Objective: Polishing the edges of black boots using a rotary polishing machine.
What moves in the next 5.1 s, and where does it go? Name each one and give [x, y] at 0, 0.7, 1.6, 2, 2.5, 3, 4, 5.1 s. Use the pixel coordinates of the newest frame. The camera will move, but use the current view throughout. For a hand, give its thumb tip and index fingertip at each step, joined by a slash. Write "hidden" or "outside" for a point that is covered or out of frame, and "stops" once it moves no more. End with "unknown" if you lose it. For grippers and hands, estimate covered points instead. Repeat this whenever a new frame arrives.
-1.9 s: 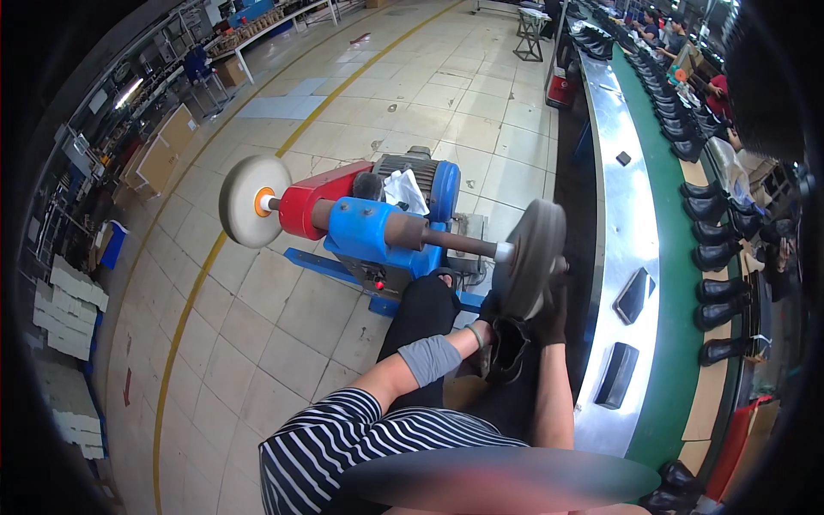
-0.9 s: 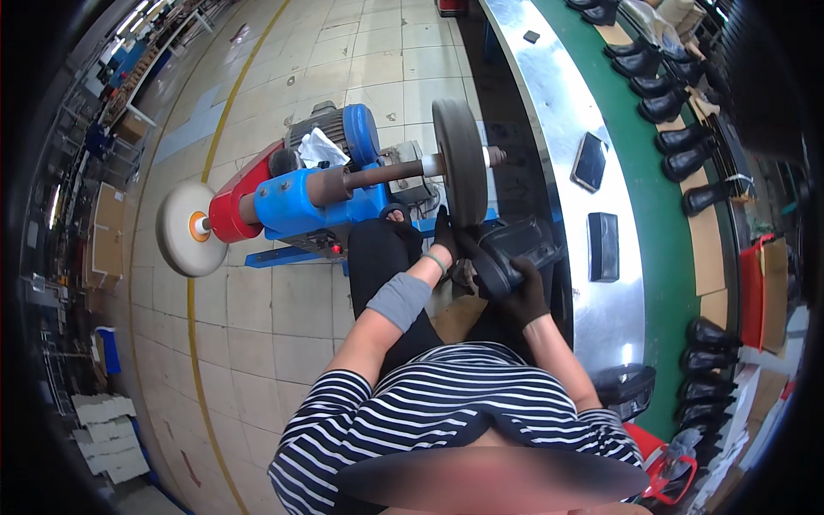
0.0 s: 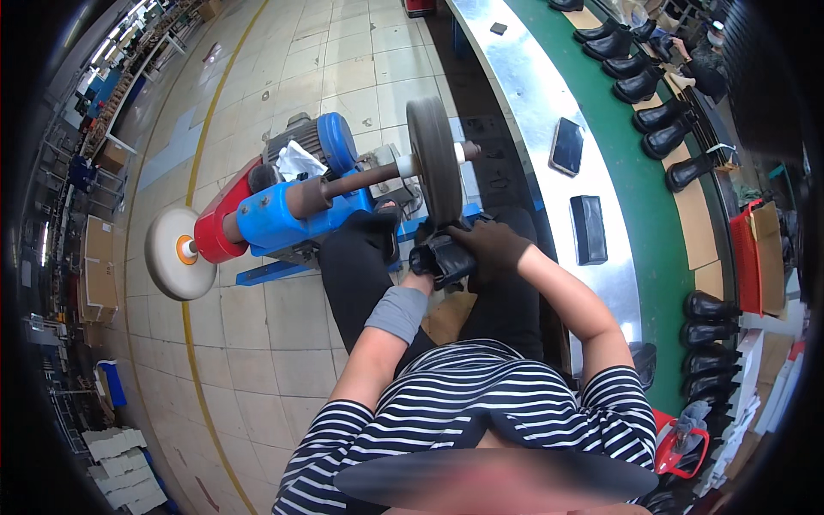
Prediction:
black ankle boot: [447, 255] [496, 258] [453, 248] [451, 258] [450, 265] [461, 267] [464, 246] [442, 244]
left hand: [431, 205]/[454, 205] [451, 230]/[459, 223] [443, 245]/[449, 225] [440, 230]/[451, 232] [431, 238]/[443, 236] [447, 260]/[448, 255] [452, 221]/[468, 214] [421, 222]/[428, 211]
right hand: [478, 276]/[451, 227] [533, 308]/[528, 246] [486, 217]/[474, 230] [472, 192]/[459, 205] [466, 183]/[448, 189] [467, 192]/[454, 186] [459, 280]/[455, 230] [476, 245]/[463, 218]

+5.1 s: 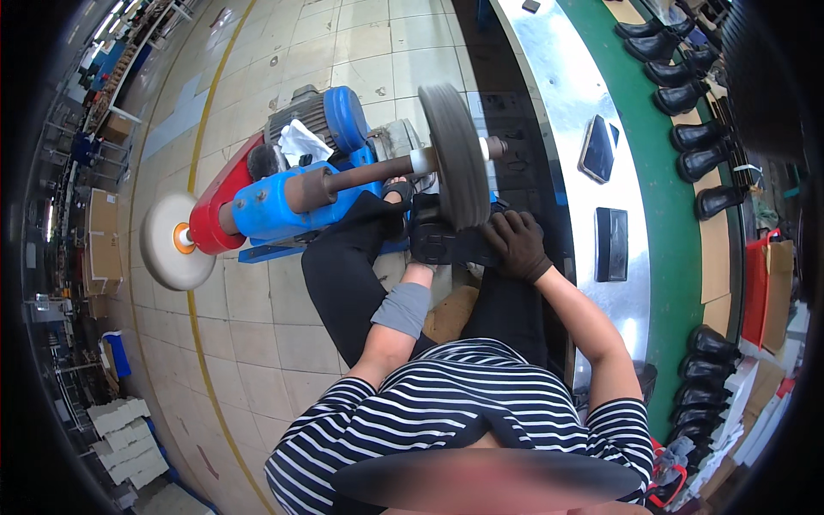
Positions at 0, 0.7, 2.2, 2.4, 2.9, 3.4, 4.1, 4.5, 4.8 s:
black ankle boot: [457, 241] [500, 255] [722, 314] stops
black ankle boot: [720, 201] [720, 201] [720, 201] [721, 210] [730, 220] [542, 265] [468, 254] [516, 254] [475, 255]
left hand: [437, 216]/[445, 204] [445, 216]/[469, 214] [473, 259]/[474, 263] [463, 262]/[464, 265] [469, 259]/[471, 264] [488, 244]/[495, 232] [446, 218]/[462, 213] [464, 217]/[484, 211] [434, 213]/[461, 214]
right hand: [495, 254]/[484, 225] [525, 275]/[558, 255] [697, 242]/[690, 234] [710, 219]/[699, 213] [720, 245]/[724, 246] [562, 206]/[553, 193] [505, 174]/[473, 172] [536, 191]/[500, 186] [529, 176]/[488, 172]

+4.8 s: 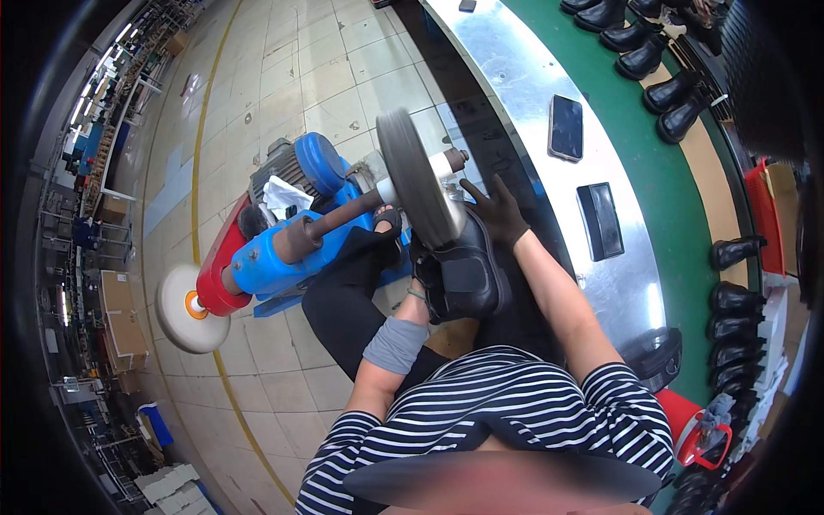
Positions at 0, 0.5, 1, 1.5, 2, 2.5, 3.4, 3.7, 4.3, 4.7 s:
black ankle boot: [461, 268] [462, 270] [452, 268] [459, 281] [489, 258] [498, 277] [492, 257] [515, 273] [473, 283] [460, 263]
left hand: [418, 236]/[444, 230] [404, 237]/[434, 227] [420, 237]/[445, 234] [435, 241]/[457, 241] [434, 226]/[447, 217] [427, 224]/[461, 212] [437, 228]/[442, 222] [459, 295]/[478, 263] [461, 275]/[483, 252] [431, 238]/[455, 233]
right hand: [497, 177]/[457, 184] [457, 184]/[428, 192] [476, 184]/[447, 190] [480, 272]/[477, 227] [498, 260]/[479, 255] [518, 303]/[504, 293] [518, 311]/[504, 245] [572, 271]/[555, 240] [518, 260]/[497, 264] [492, 218]/[477, 237]

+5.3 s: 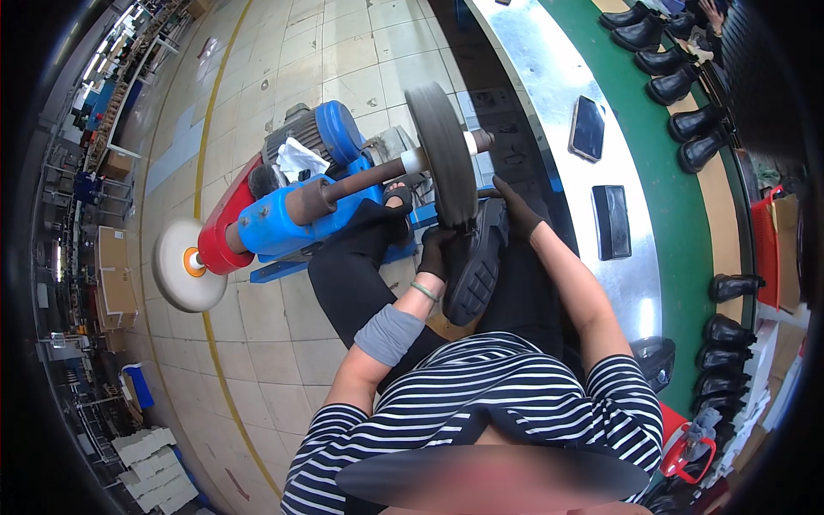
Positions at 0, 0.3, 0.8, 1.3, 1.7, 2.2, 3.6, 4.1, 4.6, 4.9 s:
black ankle boot: [474, 260] [471, 256] [482, 271] [496, 255] [504, 226] [490, 238] [498, 241] [565, 253] [744, 262] [739, 285]
left hand: [447, 230]/[458, 228] [437, 218]/[452, 215] [451, 254]/[460, 247] [475, 233]/[484, 230] [466, 228]/[475, 224] [499, 234]/[502, 214] [447, 211]/[463, 203] [517, 240]/[544, 217] [543, 271]/[552, 261] [507, 263]/[516, 254]
right hand: [492, 182]/[474, 199] [489, 166]/[470, 182] [469, 181]/[452, 178] [512, 193]/[505, 178] [501, 238]/[524, 189] [503, 271]/[501, 238] [525, 254]/[555, 227] [546, 268]/[591, 245] [720, 259]/[719, 248] [595, 221]/[633, 200]

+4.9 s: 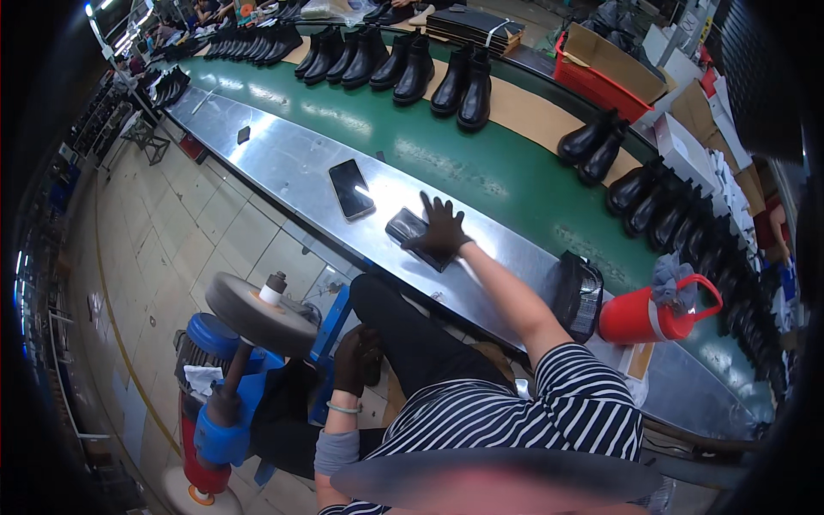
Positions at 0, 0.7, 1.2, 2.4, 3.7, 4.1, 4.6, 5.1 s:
black ankle boot: [475, 97] [475, 97] [475, 97] [475, 97] [475, 97] [464, 101] [498, 96] [457, 133]
black rectangular polishing wax block: [417, 238] [436, 188] [333, 336] [324, 334] [422, 247] stops
left hand: [363, 340]/[367, 327] [352, 338]/[359, 323] [369, 333]/[353, 317] [354, 331]/[350, 319] [380, 351]/[369, 332] [377, 354]/[370, 346] [383, 349]/[379, 341] [370, 336]/[370, 327]
right hand: [411, 243]/[429, 196] [430, 178]/[445, 169] [333, 352]/[327, 319] [319, 345]/[328, 312] [431, 200]/[447, 190] [461, 135]/[468, 120] [507, 111]/[500, 109] [517, 137]/[516, 117]

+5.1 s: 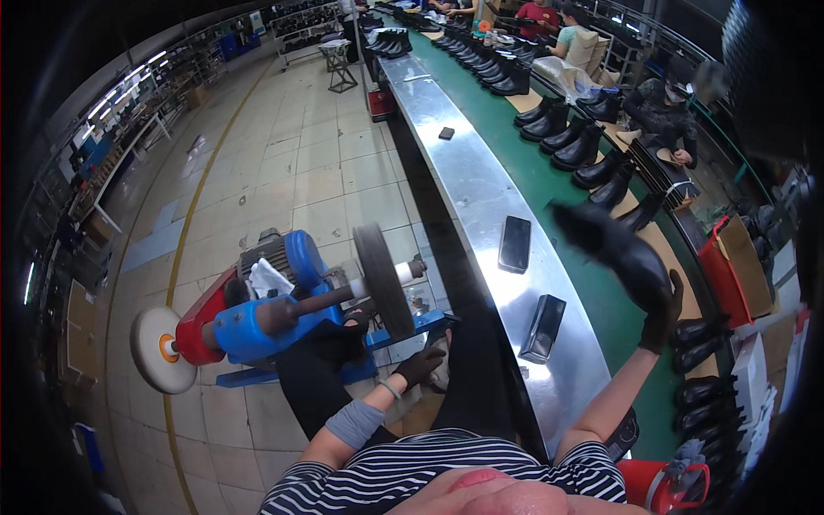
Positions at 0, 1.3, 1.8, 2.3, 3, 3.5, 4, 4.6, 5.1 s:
black ankle boot: [621, 255] [417, 356] [433, 359] [417, 365] [441, 341] [450, 358] [397, 361] [444, 351] [416, 361]
left hand: [439, 362]/[442, 354] [413, 334]/[401, 319] [406, 334]/[411, 327] [403, 329]/[420, 325] [391, 324]/[403, 320] [407, 331]/[424, 325] [399, 343]/[405, 340] [399, 366]/[408, 357] [391, 353]/[403, 342]
right hand: [659, 285]/[664, 269] [454, 284]/[415, 295] [446, 289]/[415, 301] [423, 297]/[399, 311] [460, 348]/[443, 344] [472, 389]/[465, 357] [428, 384]/[397, 339] [503, 337]/[495, 328] [441, 338]/[433, 334]

